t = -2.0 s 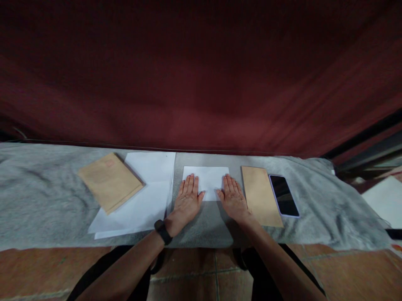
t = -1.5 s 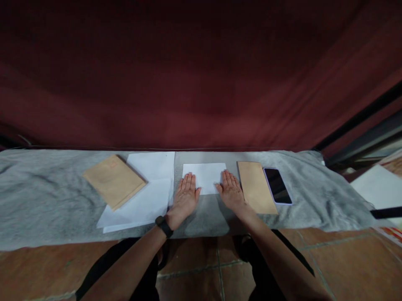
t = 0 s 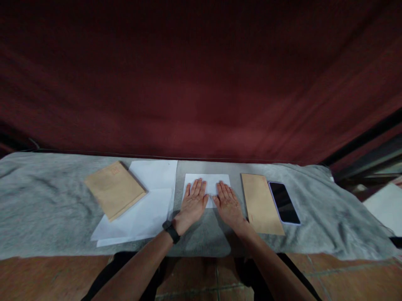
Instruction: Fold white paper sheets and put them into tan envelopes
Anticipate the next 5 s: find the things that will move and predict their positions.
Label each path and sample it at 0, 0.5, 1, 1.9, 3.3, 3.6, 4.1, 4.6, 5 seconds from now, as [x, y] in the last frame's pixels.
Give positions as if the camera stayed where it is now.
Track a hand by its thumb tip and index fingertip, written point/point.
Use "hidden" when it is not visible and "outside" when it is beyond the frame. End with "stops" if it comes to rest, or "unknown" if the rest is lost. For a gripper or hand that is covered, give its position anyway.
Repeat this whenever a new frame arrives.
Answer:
left hand: [205, 196]/[205, 183] [200, 190]/[195, 179] [208, 191]/[209, 180] unknown
right hand: [215, 198]/[218, 185] [223, 195]/[227, 184] [212, 189]/[212, 180] [217, 189]/[222, 177] [216, 192]/[219, 180] [218, 192]/[220, 180] [222, 191]/[224, 180] [227, 188]/[228, 179] [228, 188]/[228, 187]

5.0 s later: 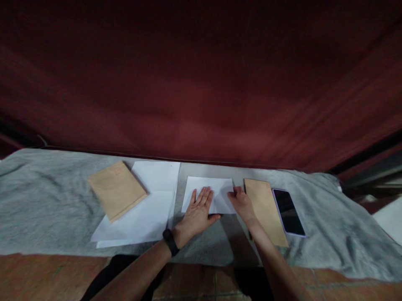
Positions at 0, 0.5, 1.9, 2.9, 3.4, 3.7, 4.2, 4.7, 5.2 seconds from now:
folded white paper sheet: [210, 195] [209, 172] [208, 197] [208, 198] [208, 198] [210, 198] [209, 198] [208, 198] [211, 203]
left hand: [219, 216]/[213, 194] [200, 180]/[205, 179] [209, 203]/[212, 189] [208, 190]/[211, 180] [205, 186]/[205, 175] [210, 193]/[212, 181] [218, 222]/[221, 204] [191, 193]/[189, 185] [199, 196]/[195, 199]
right hand: [230, 194]/[230, 192] [235, 182]/[234, 176] [211, 200]/[211, 187] [209, 206]/[209, 191] [201, 242]/[196, 221] [209, 226]/[199, 223] [221, 201]/[219, 189] [231, 194]/[228, 193] [227, 195]/[226, 197]

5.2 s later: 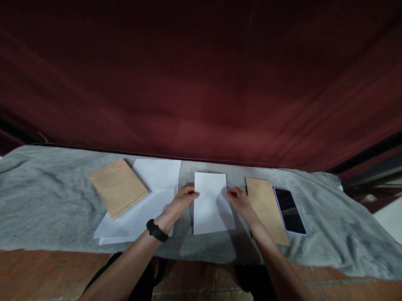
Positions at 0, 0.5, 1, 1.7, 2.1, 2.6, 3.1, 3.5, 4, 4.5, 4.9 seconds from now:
folded white paper sheet: [212, 201] [217, 179] [211, 191] [212, 191] [210, 192] [211, 195] stops
left hand: [200, 194]/[197, 197] [201, 181]/[200, 180] [200, 205]/[203, 203] [199, 194]/[191, 201] [197, 193]/[193, 200] [196, 194]/[194, 199] [196, 195]/[194, 197] [195, 195]/[192, 191] [212, 204]/[216, 192] [205, 199]/[207, 185] [202, 196]/[198, 183]
right hand: [228, 193]/[227, 195] [236, 182]/[234, 183] [230, 202]/[224, 199] [226, 198]/[223, 203] [225, 198]/[225, 203] [226, 201]/[226, 204] [227, 201]/[229, 201] [227, 202]/[222, 189] [219, 201]/[216, 191] [213, 201]/[216, 189] [216, 201]/[222, 188]

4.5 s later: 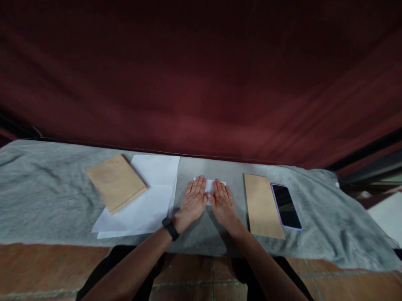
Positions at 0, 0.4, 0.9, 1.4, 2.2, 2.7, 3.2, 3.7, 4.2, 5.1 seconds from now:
folded white paper sheet: [209, 191] [208, 192] [209, 192] [208, 192] [207, 170] [212, 188] [211, 192] stops
left hand: [204, 195]/[205, 182] [200, 192]/[196, 179] [196, 191]/[193, 179] [211, 206]/[213, 195] [202, 179]/[202, 179] [197, 187]/[193, 180] [196, 195]/[199, 188] [216, 204]/[220, 189] [212, 199]/[208, 184] [209, 200]/[198, 182]
right hand: [211, 197]/[214, 185] [214, 197]/[221, 184] [220, 198]/[226, 185] [226, 196]/[225, 184] [227, 183]/[224, 179] [224, 193]/[223, 188] [227, 194]/[228, 185] [213, 194]/[212, 184] [217, 198]/[221, 185] [220, 201]/[227, 186]

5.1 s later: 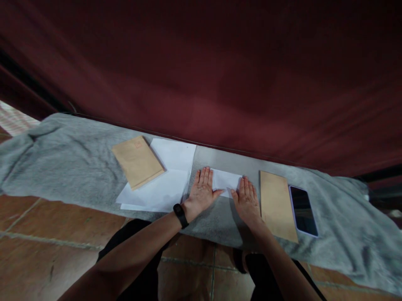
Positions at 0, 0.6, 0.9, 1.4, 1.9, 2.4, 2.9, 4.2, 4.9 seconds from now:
left hand: [222, 190]/[212, 171] [239, 217]/[243, 197] [241, 222]/[244, 199] [243, 230]/[242, 205] [240, 229]/[242, 210] [226, 188]/[230, 180] [226, 187]/[228, 176] [229, 181]/[232, 173] [218, 177]/[214, 178]
right hand: [233, 193]/[241, 179] [241, 189]/[240, 180] [234, 187]/[230, 179] [230, 182]/[230, 173] [229, 185]/[229, 174] [227, 195]/[228, 180] [218, 214]/[222, 194] [223, 211]/[222, 196] [222, 208]/[225, 189]

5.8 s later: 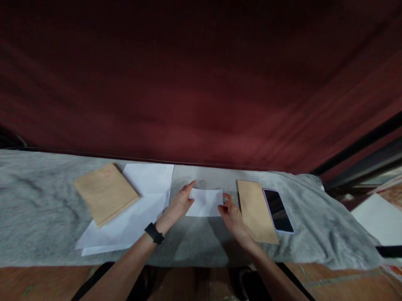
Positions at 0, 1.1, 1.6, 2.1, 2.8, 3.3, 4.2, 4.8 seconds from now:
left hand: [191, 200]/[196, 183] [202, 205]/[196, 190] [194, 206]/[189, 190] [207, 224]/[210, 205] [207, 215]/[207, 200] [202, 209]/[199, 194] [188, 206]/[188, 193] [208, 224]/[208, 207]
right hand: [221, 206]/[221, 196] [212, 209]/[218, 194] [217, 209]/[221, 194] [206, 214]/[207, 199] [212, 212]/[210, 198] [211, 211]/[217, 195] [216, 211]/[222, 195] [208, 207]/[206, 195]

